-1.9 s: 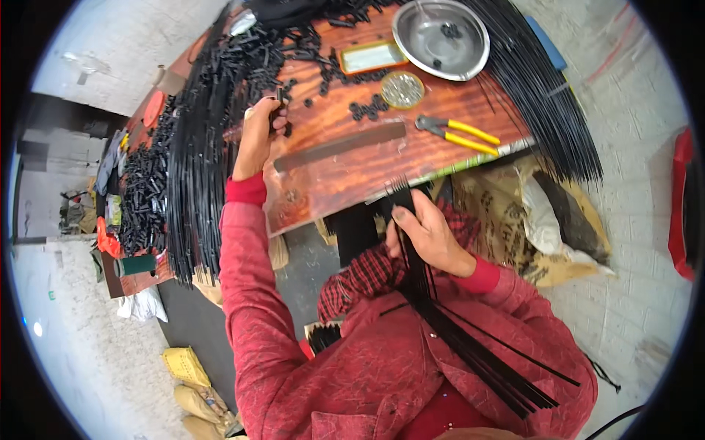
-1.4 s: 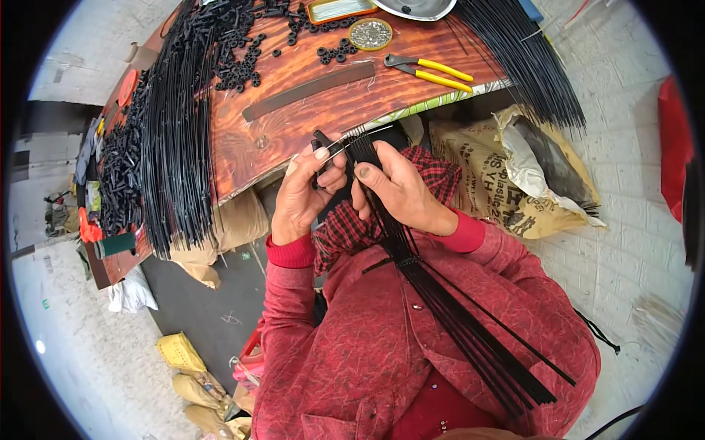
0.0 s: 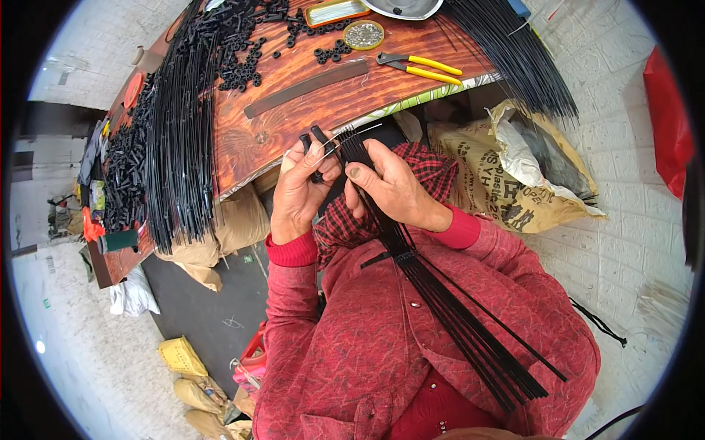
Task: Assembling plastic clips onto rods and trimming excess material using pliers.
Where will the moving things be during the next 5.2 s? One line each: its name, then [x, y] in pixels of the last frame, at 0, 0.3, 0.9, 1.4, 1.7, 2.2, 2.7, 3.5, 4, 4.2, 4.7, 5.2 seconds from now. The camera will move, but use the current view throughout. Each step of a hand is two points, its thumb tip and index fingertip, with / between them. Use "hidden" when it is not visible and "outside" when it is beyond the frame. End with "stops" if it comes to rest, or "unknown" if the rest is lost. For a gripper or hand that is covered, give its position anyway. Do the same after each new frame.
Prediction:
short thin black plastic tube: [319, 135] [317, 135] [310, 139] [311, 137] [311, 137] [314, 132] [309, 137] [306, 138] [305, 140] stops
black plastic flanged sleeve: [312, 159] [308, 160] [300, 166] [300, 183] [305, 179] [309, 173] [305, 173] [296, 169] stops
left hand: [316, 147]/[326, 134] [311, 148]/[323, 135] [307, 148]/[315, 136] [300, 168]/[311, 136] [303, 165]/[318, 137] [322, 151]/[321, 131] [316, 155]/[316, 135] [314, 155]/[308, 134] [310, 155]/[310, 139] [309, 159]/[311, 140] stops

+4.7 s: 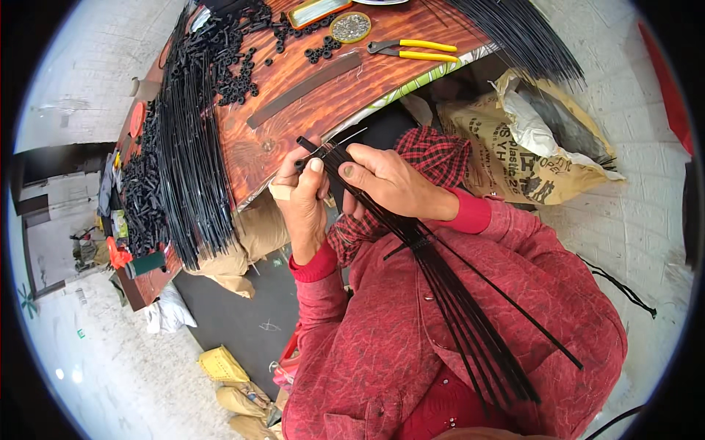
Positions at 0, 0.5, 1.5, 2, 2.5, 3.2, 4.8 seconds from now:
short thin black plastic tube: [308, 145] [307, 147] [309, 147] [317, 143] [321, 139] [295, 165] hidden
black plastic flanged sleeve: [303, 172] [299, 175] [302, 177] [310, 170] [294, 160] [272, 147] [277, 154]
left hand: [316, 160]/[314, 141] [313, 164]/[311, 143] [314, 168]/[317, 147] [322, 167]/[323, 145] [326, 161]/[327, 142] [247, 141]/[244, 117] [268, 157]/[262, 116]
right hand: [345, 167]/[342, 179] [341, 164]/[338, 181] [343, 161]/[322, 168] [345, 156]/[324, 163] [344, 151]/[324, 156] [323, 172]/[312, 184] [323, 168]/[312, 178]

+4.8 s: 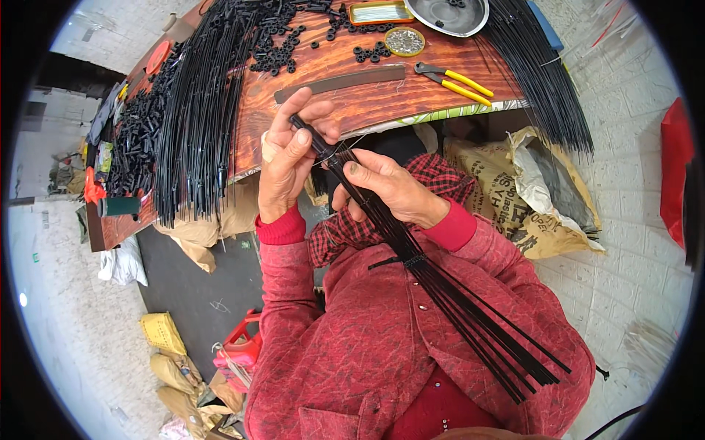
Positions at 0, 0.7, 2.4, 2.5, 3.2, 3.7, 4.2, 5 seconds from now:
left hand: [303, 133]/[306, 92] [306, 135]/[307, 97] [333, 162]/[303, 102] [332, 162]/[303, 102] [327, 168]/[322, 135] [323, 170]/[320, 145] [317, 176]/[321, 147] [316, 175]/[318, 147]
right hand: [350, 162]/[332, 170] [349, 162]/[333, 174] [351, 157]/[332, 165] [351, 157]/[333, 167] [352, 164]/[335, 170] [347, 172]/[333, 180] [347, 178]/[332, 202] [353, 165]/[328, 198]

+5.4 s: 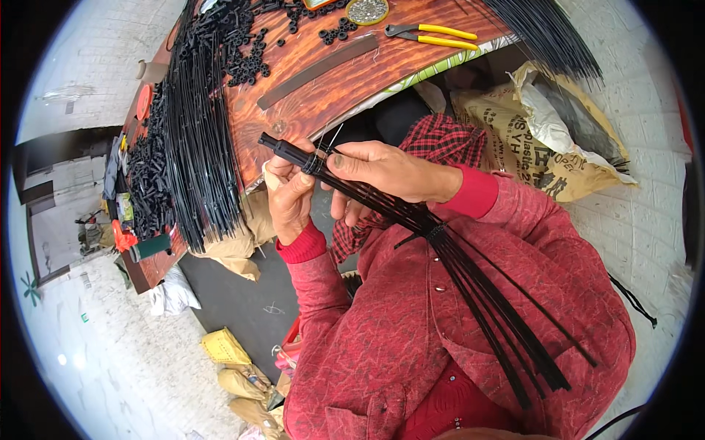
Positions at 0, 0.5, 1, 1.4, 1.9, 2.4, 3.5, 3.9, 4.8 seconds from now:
bundle of thin black rods: [435, 231] [438, 231] [437, 232] [423, 227] [338, 136] [322, 142] [323, 174] [316, 176] [316, 175]
black plastic flanged sleeve: [286, 151] [288, 159] [295, 148] [296, 119] [277, 66] [258, 88] [249, 125] [247, 122] [253, 127]
left hand: [308, 177]/[305, 142] [313, 182]/[307, 149] [316, 184]/[319, 148] [309, 146]/[314, 112] [246, 139]/[251, 104] [276, 97]/[271, 94] [266, 141]/[255, 123] stops
right hand: [334, 156]/[330, 184] [336, 168]/[334, 192] [343, 158]/[325, 169] [339, 133]/[320, 142] [304, 81]/[289, 82] [285, 106]/[278, 96] [297, 142]/[310, 137] stops

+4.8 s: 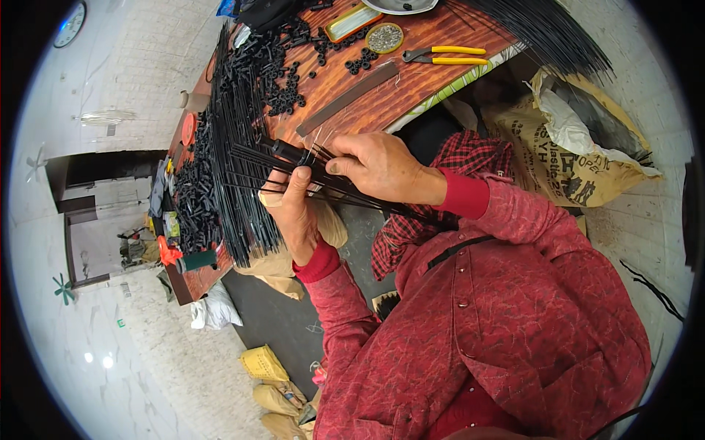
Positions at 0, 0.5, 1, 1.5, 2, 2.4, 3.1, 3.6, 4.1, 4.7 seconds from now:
left hand: [302, 166]/[293, 152] [308, 165]/[293, 147] [310, 170]/[293, 155] [316, 166]/[300, 146] [318, 166]/[301, 144] [321, 170]/[301, 146] [308, 175]/[288, 153] [315, 174]/[298, 152] [314, 172]/[299, 151] [311, 167]/[296, 149]
right hand: [332, 166]/[344, 159] [337, 165]/[340, 157] [336, 168]/[347, 163] [338, 168]/[354, 162] [337, 168]/[348, 164] [337, 172]/[346, 165] [330, 178]/[337, 168] [334, 175]/[347, 168] [326, 173]/[342, 166] [337, 175]/[357, 165]

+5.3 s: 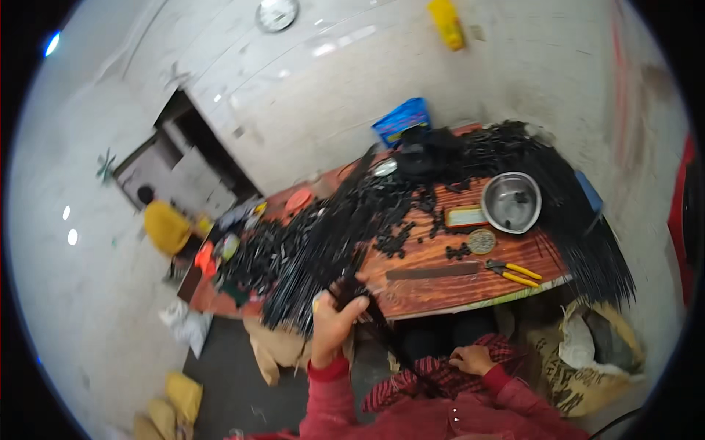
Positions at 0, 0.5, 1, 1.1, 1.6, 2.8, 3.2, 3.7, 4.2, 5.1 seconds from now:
bundle of thin black rods: [380, 326] [359, 323] [311, 348] [304, 344] [292, 360] [375, 363] [374, 356] stops
black plastic flanged sleeve: [350, 284] [321, 281] [239, 295] [250, 296] [219, 304] [355, 336] [352, 328] [354, 324] stops
left hand: [362, 300]/[359, 280] [336, 295]/[330, 273] [263, 318]/[256, 289] [274, 320]/[267, 293] [235, 332]/[232, 302] [372, 347]/[369, 329] [366, 340]/[363, 325] [369, 340]/[366, 323] stops
right hand: [449, 362]/[454, 358] [457, 387]/[459, 383] [457, 399]/[462, 396] [449, 398]/[453, 396] [444, 388]/[445, 387] [443, 418]/[436, 418] [387, 356]/[390, 351] [377, 348]/[384, 343] stops

